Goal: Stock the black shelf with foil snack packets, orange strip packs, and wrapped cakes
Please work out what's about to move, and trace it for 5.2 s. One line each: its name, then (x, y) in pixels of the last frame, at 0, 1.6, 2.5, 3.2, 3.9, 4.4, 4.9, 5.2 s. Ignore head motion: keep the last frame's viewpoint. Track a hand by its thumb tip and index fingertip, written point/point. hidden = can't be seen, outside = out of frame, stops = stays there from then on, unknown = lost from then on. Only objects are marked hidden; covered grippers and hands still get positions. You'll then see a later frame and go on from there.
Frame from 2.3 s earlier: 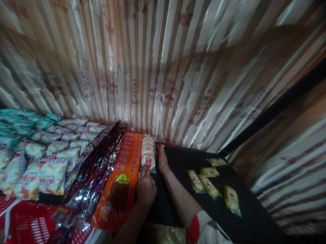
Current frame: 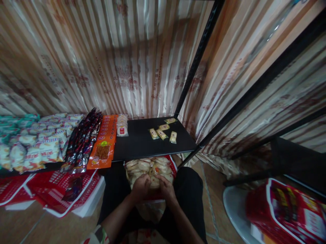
round white cake in clear wrapper with red label: hidden (140, 162) (138, 167) (131, 150) (123, 137) (123, 133) stops
left hand: (149, 180)/(150, 184) (138, 167)/(139, 167) (133, 169)/(135, 167) (124, 155)/(127, 151) (124, 149)/(125, 142) (123, 144)/(125, 138) (123, 145)/(125, 138) (125, 147)/(129, 142)
right hand: (159, 178)/(156, 176) (143, 164)/(145, 165) (141, 163)/(141, 161) (133, 149)/(134, 150) (126, 136)/(127, 136) (126, 133)/(127, 133) (127, 133)/(128, 132) (132, 138)/(131, 137)

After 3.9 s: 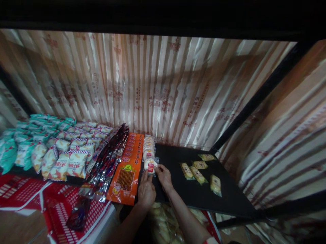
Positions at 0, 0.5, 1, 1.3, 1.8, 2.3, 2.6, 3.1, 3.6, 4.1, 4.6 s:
left hand: (150, 185)/(152, 174) (150, 177)/(151, 168) (149, 178)/(151, 168) (153, 183)/(157, 176) (182, 231)/(187, 223) outside/(201, 237) (201, 238)/(200, 230) (198, 233)/(196, 221) (188, 243)/(189, 232) outside outside/(178, 242)
right hand: (154, 166)/(154, 167) (153, 161)/(153, 161) (154, 162)/(154, 161) (162, 172)/(159, 169) (190, 218)/(183, 209) (208, 231)/(205, 220) (204, 224)/(201, 215) unknown

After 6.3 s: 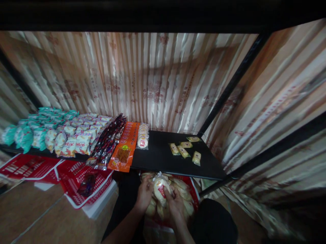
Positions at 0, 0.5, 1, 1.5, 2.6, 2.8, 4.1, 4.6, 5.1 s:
round white cake in clear wrapper with red label: (162, 189) (151, 181) (152, 165) (147, 152) (144, 146) stops
round white cake in clear wrapper with red label: hidden hidden hidden hidden hidden hidden hidden (172, 193) (165, 189)
left hand: (153, 181)/(152, 178) (147, 176)/(148, 172) (145, 161)/(145, 156) (144, 161)/(144, 153) (140, 156)/(142, 150) (141, 157)/(143, 151) (175, 203)/(180, 203) (166, 196)/(167, 189) (163, 191)/(162, 190)
right hand: (166, 187)/(166, 187) (156, 179)/(156, 174) (155, 162)/(154, 164) (151, 151)/(150, 153) (147, 147)/(148, 146) (148, 148)/(151, 146) (182, 188)/(178, 188) (181, 196)/(179, 195) (176, 193)/(171, 192)

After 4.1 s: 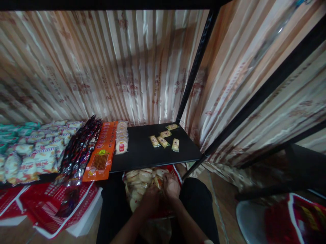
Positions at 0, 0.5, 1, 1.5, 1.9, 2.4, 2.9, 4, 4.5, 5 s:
round white cake in clear wrapper with red label: hidden (155, 185) (148, 184) (140, 179) (128, 169) (123, 155) (122, 151) stops
left hand: (158, 194)/(164, 193) (150, 190)/(151, 183) (145, 187)/(145, 185) (133, 181)/(135, 177) (122, 174)/(120, 168) (124, 172)/(122, 161) (124, 164)/(124, 155) (123, 161)/(122, 152) stops
right hand: (165, 177)/(162, 177) (162, 187)/(161, 186) (157, 186)/(153, 185) (143, 183)/(143, 183) (130, 172)/(132, 173) (126, 157)/(127, 159) (126, 152)/(127, 154) (127, 143)/(129, 143) unknown

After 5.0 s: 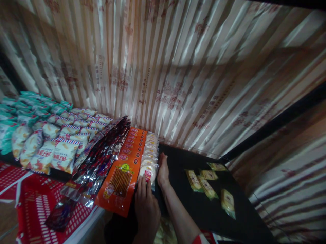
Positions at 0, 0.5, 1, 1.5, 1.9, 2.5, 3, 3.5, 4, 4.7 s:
round white cake in clear wrapper with red label: hidden hidden hidden hidden hidden hidden outside outside outside (160, 224)
left hand: (148, 196)/(150, 180) (149, 195)/(150, 180) (151, 198)/(154, 184) outside outside outside outside outside outside (153, 227)/(151, 209)
right hand: (166, 156)/(162, 152) (165, 152)/(160, 148) (181, 182)/(173, 173) outside outside outside outside outside unknown

